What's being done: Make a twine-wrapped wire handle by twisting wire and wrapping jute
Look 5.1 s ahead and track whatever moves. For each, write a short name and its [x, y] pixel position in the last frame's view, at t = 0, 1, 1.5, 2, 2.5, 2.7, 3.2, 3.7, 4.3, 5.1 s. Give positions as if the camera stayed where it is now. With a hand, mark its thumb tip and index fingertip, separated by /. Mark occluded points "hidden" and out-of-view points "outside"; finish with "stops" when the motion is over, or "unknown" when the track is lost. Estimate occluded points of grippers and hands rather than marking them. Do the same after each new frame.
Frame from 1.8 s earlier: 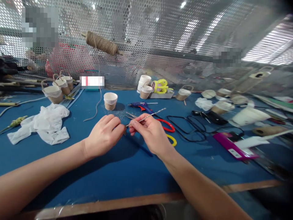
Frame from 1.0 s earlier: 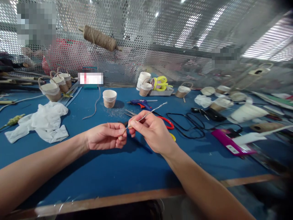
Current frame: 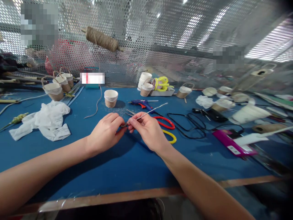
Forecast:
thin twisted wire: [145, 115] [146, 113] [145, 115] [149, 114] [141, 110] [141, 111] [140, 112] [124, 129] [126, 133] [125, 118]
left hand: [125, 126]/[123, 129] [129, 131]/[123, 134] [125, 127]/[122, 133] [129, 127]/[124, 133] [128, 129]/[123, 134] [126, 123]/[124, 132] [129, 131]/[124, 135] [127, 114]/[127, 116] [123, 109]/[116, 111] [123, 118]/[122, 126]
right hand: [129, 119]/[132, 121] [129, 121]/[132, 124] [126, 121]/[129, 124] [131, 121]/[132, 125] [132, 117]/[133, 119] [133, 115]/[134, 117] [133, 116]/[133, 118] [121, 136]/[120, 139] [121, 130]/[120, 134] [129, 120]/[127, 116]

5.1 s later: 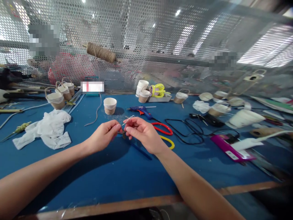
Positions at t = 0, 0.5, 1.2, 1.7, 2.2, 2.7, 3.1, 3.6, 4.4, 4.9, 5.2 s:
thin twisted wire: [123, 125] [125, 133] [121, 136] [126, 133] [114, 119] [107, 119] [119, 120] [120, 124] [120, 124] [119, 127] [117, 128]
blue-handled pliers: [135, 147] [135, 147] [135, 147] [135, 147] [135, 147] [133, 122] [140, 118] [134, 119] [140, 127] [137, 129] [136, 131]
left hand: [121, 125]/[120, 133] [127, 134]/[125, 142] [126, 134]/[127, 143] [128, 139]/[126, 147] [119, 120]/[118, 125] [116, 120]/[113, 124] [129, 124]/[124, 120] [131, 127]/[129, 131] [122, 124]/[127, 124] [121, 124]/[125, 127] [123, 124]/[125, 129]
right hand: [126, 127]/[125, 124] [126, 126]/[127, 128] [131, 121]/[131, 125] [129, 124]/[130, 127] [130, 129]/[132, 127] [132, 122]/[135, 128] [139, 118]/[146, 124] [138, 122]/[135, 119] [134, 133]/[132, 120] [132, 137]/[130, 125] [132, 138]/[129, 127]

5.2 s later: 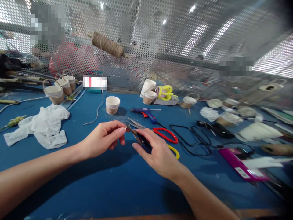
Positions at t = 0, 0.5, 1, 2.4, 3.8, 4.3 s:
thin twisted wire: [118, 133] [115, 134] [112, 140] [114, 132] stops
left hand: [126, 129]/[128, 135] [124, 129]/[122, 136] [126, 129]/[125, 139] [123, 130]/[122, 131] [123, 128]/[121, 134] [124, 131]/[122, 134]

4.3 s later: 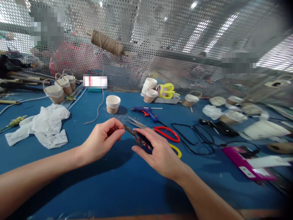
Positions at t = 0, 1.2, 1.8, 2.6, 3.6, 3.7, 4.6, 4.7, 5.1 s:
thin twisted wire: [114, 133] [114, 135] [114, 133] [114, 132] [115, 132] [114, 131] [113, 139] [112, 143] [114, 147]
left hand: [125, 130]/[122, 133] [125, 127]/[123, 132] [124, 128]/[123, 131] [122, 128]/[123, 133] [123, 128]/[123, 131] [123, 127]/[123, 132] [125, 130]/[120, 135] [124, 130]/[121, 135] [128, 134]/[125, 139]
right hand: [133, 146]/[133, 130] [134, 147]/[134, 129] [134, 147]/[132, 132] [133, 147]/[133, 131] [132, 145]/[133, 132] [132, 146]/[133, 130] [134, 150]/[133, 130] [134, 151]/[133, 130] [136, 152]/[134, 133]

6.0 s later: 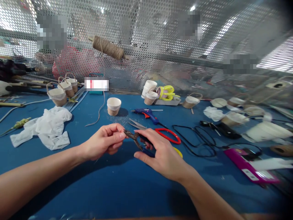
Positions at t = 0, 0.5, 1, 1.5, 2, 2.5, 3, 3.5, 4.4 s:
thin twisted wire: [114, 141] [113, 141] [113, 143] [114, 141] [114, 142] [114, 142] [118, 136] [119, 135] [117, 140]
blue-handled pliers: [141, 141] [140, 141] [142, 142] [141, 140] [140, 141] [142, 141] [142, 141] [142, 139] [144, 136]
right hand: [135, 152]/[134, 133] [135, 153]/[133, 133] [135, 151]/[133, 136] [134, 149]/[135, 131] [134, 151]/[133, 132] [135, 147]/[131, 135] [135, 147]/[132, 134] [135, 145]/[132, 132] [138, 141]/[133, 134]

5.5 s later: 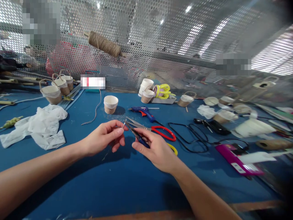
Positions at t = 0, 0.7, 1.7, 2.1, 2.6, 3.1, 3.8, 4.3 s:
thin twisted wire: [116, 138] [110, 142] [112, 142] [112, 142] [111, 143] [110, 143] [116, 135] [118, 132]
left hand: [125, 129]/[126, 132] [122, 131]/[124, 137] stops
right hand: [132, 142]/[131, 129] [131, 149]/[130, 132] [132, 150]/[129, 134] [132, 150]/[129, 135] [132, 150]/[128, 135] [129, 148]/[129, 134] [133, 143]/[131, 131] [133, 142]/[132, 132]

